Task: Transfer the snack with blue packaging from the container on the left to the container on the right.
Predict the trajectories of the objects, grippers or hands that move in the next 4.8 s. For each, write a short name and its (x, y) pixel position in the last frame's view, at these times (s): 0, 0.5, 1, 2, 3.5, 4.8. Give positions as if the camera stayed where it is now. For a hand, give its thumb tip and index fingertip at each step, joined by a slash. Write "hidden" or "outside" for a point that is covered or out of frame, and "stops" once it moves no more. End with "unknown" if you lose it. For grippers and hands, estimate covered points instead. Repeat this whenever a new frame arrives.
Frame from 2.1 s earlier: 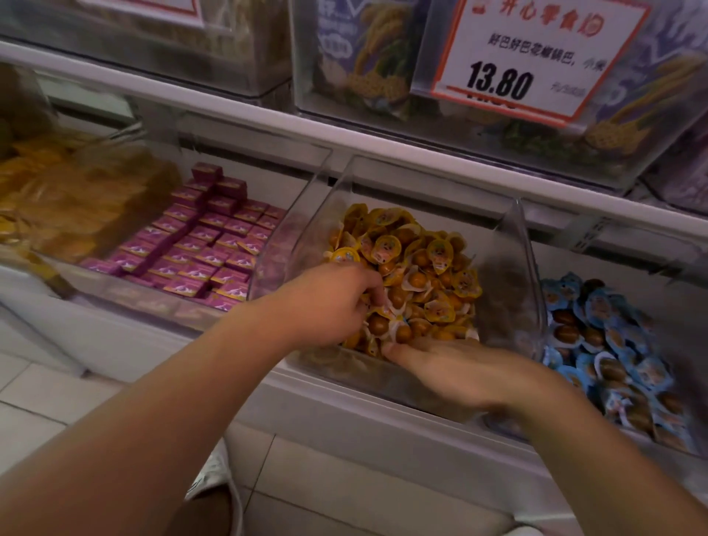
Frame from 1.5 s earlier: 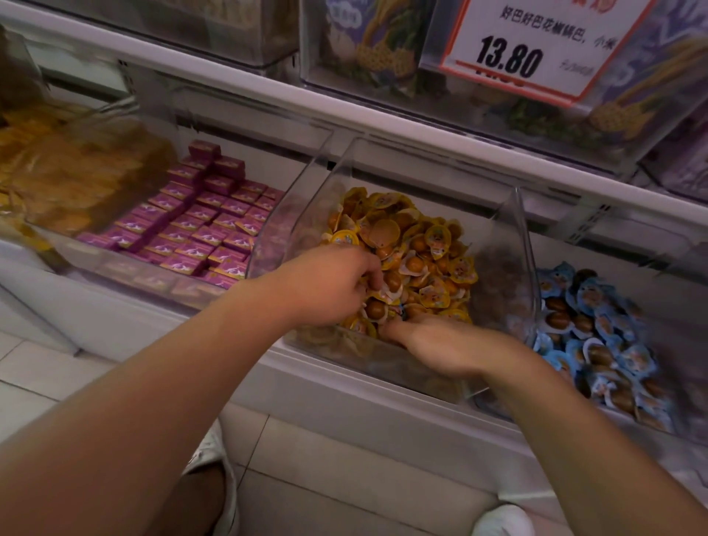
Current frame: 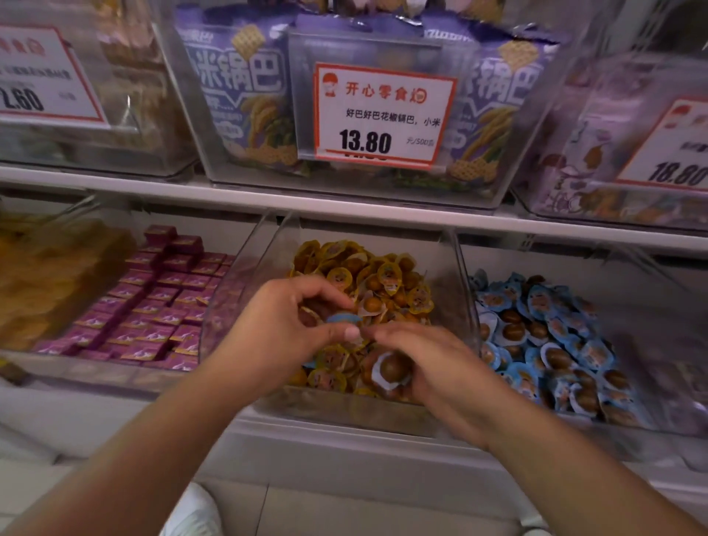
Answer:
blue-wrapped egg snack: (391, 369) hidden hidden (501, 324) hidden hidden
blue-wrapped egg snack: (342, 324) (313, 351) hidden hidden hidden hidden
left hand: (363, 336)/(356, 307) (332, 358)/(326, 331) (311, 348)/(323, 330) (486, 304)/(473, 238) (337, 347)/(329, 298) (311, 246)/(346, 261)
right hand: (371, 331)/(358, 331) (362, 347)/(366, 337) (352, 366)/(342, 353) (475, 269)/(459, 270) (390, 312)/(388, 298) (388, 224)/(351, 235)

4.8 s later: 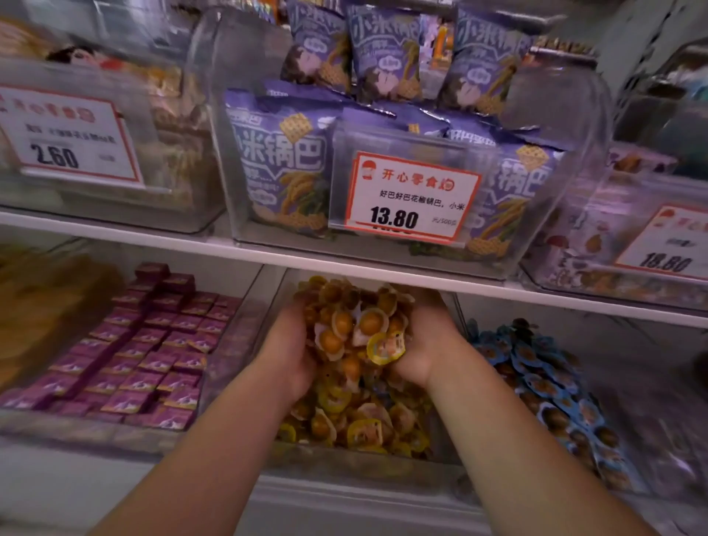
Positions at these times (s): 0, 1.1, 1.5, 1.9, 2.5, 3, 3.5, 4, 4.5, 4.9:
blue-wrapped egg snack: hidden hidden hidden (344, 321) (318, 347) (326, 360) (321, 359) (314, 357) (315, 354) (315, 351)
blue-wrapped egg snack: hidden hidden hidden (348, 354) (350, 401) (358, 400) (351, 393) (325, 327) (324, 322) (323, 320)
pile of yellow-wrapped egg snacks: (354, 354) (359, 361) (355, 358) (347, 368) (358, 359) (358, 359) (353, 355) (354, 370) stops
left hand: (316, 294)/(351, 312) (342, 358)/(341, 363) (352, 367)/(348, 336) (333, 351)/(341, 312) (314, 346)/(326, 305) (326, 361)/(354, 344) (354, 390)/(340, 384) (324, 325)/(329, 315) (321, 322)/(327, 314) (321, 318)/(326, 311)
right hand: (393, 277)/(355, 285) (383, 350)/(390, 348) (368, 329)/(347, 344) (383, 291)/(353, 301) (333, 426)/(345, 375) (392, 371)/(374, 368) (354, 352)/(356, 354) (349, 374)/(364, 379) (356, 398)/(350, 370) (353, 379)/(352, 387)

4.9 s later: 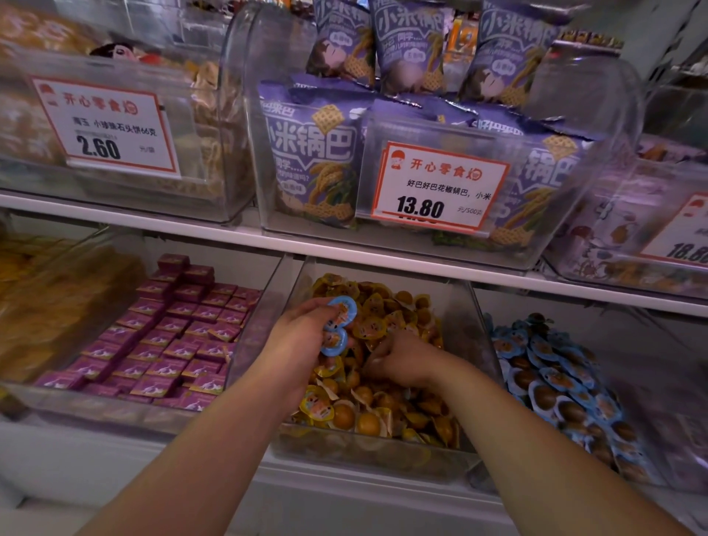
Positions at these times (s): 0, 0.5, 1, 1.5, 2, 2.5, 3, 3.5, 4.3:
blue-wrapped egg snack: (333, 340) (332, 341) (335, 341) (341, 345) (470, 326) hidden hidden hidden hidden
blue-wrapped egg snack: (341, 311) (340, 310) (343, 310) (348, 315) (482, 308) hidden hidden hidden hidden
bunch of blue-wrapped egg snacks: hidden hidden hidden (421, 337) (495, 352) hidden hidden hidden hidden
left hand: (338, 308)/(344, 302) (337, 309)/(341, 301) (335, 309)/(344, 301) (345, 314)/(350, 306) (472, 324)/(492, 303) (541, 364)/(550, 349) (381, 364)/(401, 355) (302, 380)/(323, 344) (291, 369)/(296, 304)
right hand: (369, 369)/(367, 377) (380, 364)/(384, 368) (378, 402)/(387, 389) (412, 316)/(396, 317) (504, 294)/(456, 309) (613, 351)/(597, 356) (642, 373)/(615, 358) (327, 360)/(312, 352) (346, 319)/(333, 341)

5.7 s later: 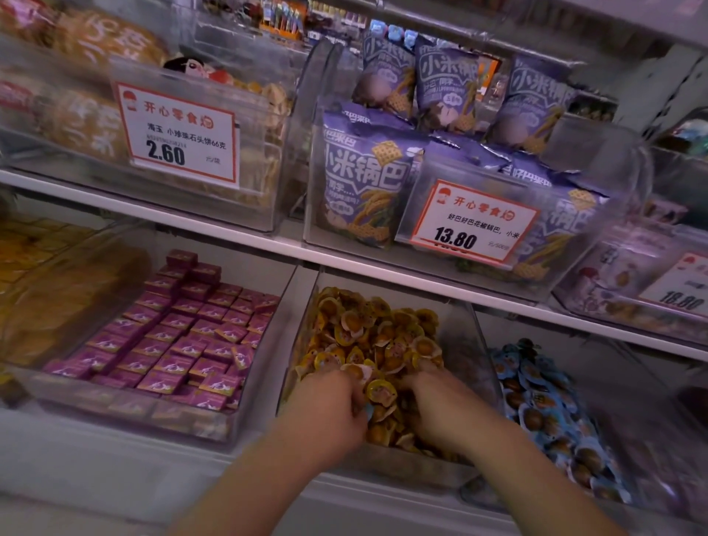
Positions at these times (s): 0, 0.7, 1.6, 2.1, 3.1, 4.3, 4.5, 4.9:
blue-wrapped egg snack: (367, 410) (365, 397) (280, 312) (278, 309) (309, 321) (311, 319) (310, 318) (306, 314)
bunch of blue-wrapped egg snacks: hidden hidden hidden hidden (387, 334) (341, 393) (334, 402) (363, 356)
pile of yellow-wrapped egg snacks: (371, 362) (373, 364) (375, 357) (369, 377) (378, 381) (383, 356) (383, 354) (375, 373)
left hand: (367, 404)/(364, 402) (366, 399)/(364, 366) (301, 302)/(305, 314) (298, 298)/(302, 312) (329, 312)/(328, 322) (333, 309)/(333, 317) (331, 308)/(332, 317) (327, 304)/(327, 318)
right hand: (404, 413)/(392, 391) (422, 370)/(423, 374) (288, 417)/(294, 375) (381, 367)/(380, 354) (385, 337)/(397, 333) (328, 434)/(316, 397) (336, 417)/(324, 396) (358, 360)/(357, 352)

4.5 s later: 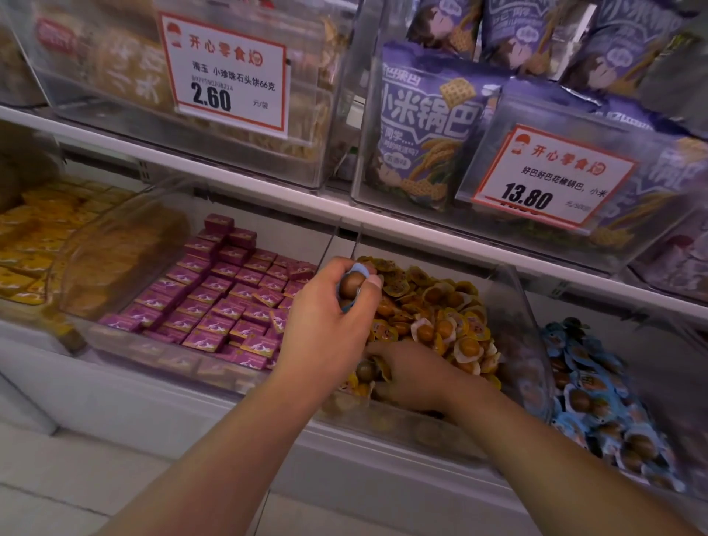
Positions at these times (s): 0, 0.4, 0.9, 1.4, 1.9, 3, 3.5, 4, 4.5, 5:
blue-wrapped egg snack: (353, 284) (349, 280) (346, 278) (347, 279) (424, 298) hidden hidden hidden hidden hidden
bunch of blue-wrapped egg snacks: (370, 370) (400, 327) (420, 313) (363, 386) (460, 356) hidden hidden hidden hidden hidden
pile of yellow-wrapped egg snacks: (423, 326) (414, 344) (414, 344) (424, 331) (421, 335) (421, 335) (402, 345) (415, 328) (398, 351) (392, 348)
left hand: (375, 274)/(376, 284) (371, 270)/(371, 284) (368, 268)/(371, 279) (367, 271)/(370, 284) (434, 297)/(433, 277) (422, 343)/(430, 343) (337, 318)/(341, 288) (340, 319)/(348, 285) (341, 315)/(350, 279) (343, 316)/(353, 277)
right hand: (372, 385)/(359, 364) (395, 331)/(394, 323) (411, 309)/(412, 315) (350, 398)/(338, 397) (462, 323)/(429, 320) (607, 329)/(594, 321) (418, 289)/(441, 286) (360, 349)/(359, 309) (450, 290)/(442, 296) (398, 279)/(383, 282)

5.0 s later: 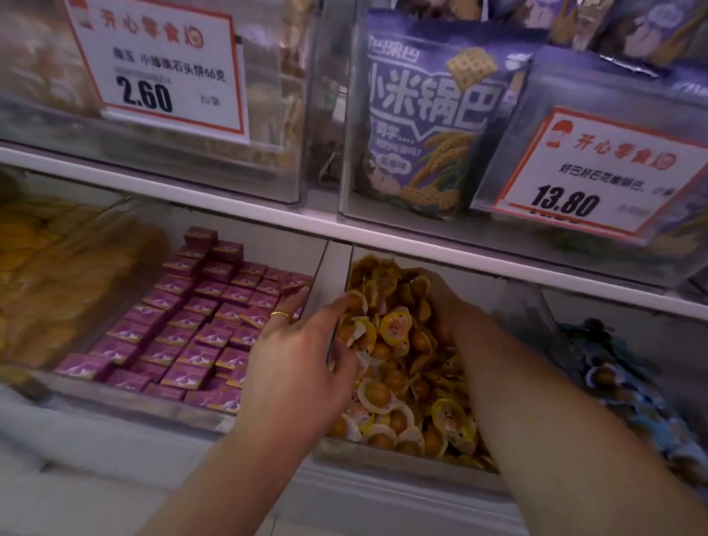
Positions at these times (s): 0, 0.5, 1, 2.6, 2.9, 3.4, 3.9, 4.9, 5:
pile of yellow-wrapped egg snacks: (398, 365) (421, 375) (416, 369) (439, 388) (432, 380) (414, 370) (408, 382) (404, 372) (415, 378)
left hand: (341, 344)/(350, 296) (336, 349)/(341, 303) (442, 429)/(434, 405) (438, 436)/(452, 403) (442, 414)/(444, 393) (542, 469)/(522, 354) (437, 321)/(415, 293) (444, 340)/(438, 301) (469, 354)/(460, 302)
right hand: (401, 287)/(385, 292) (412, 286)/(406, 299) (470, 384)/(429, 390) (422, 291)/(440, 305) (487, 350)/(462, 328) (621, 387)/(592, 350) (619, 392)/(583, 363) (590, 396)/(565, 377) (593, 394)/(568, 375)

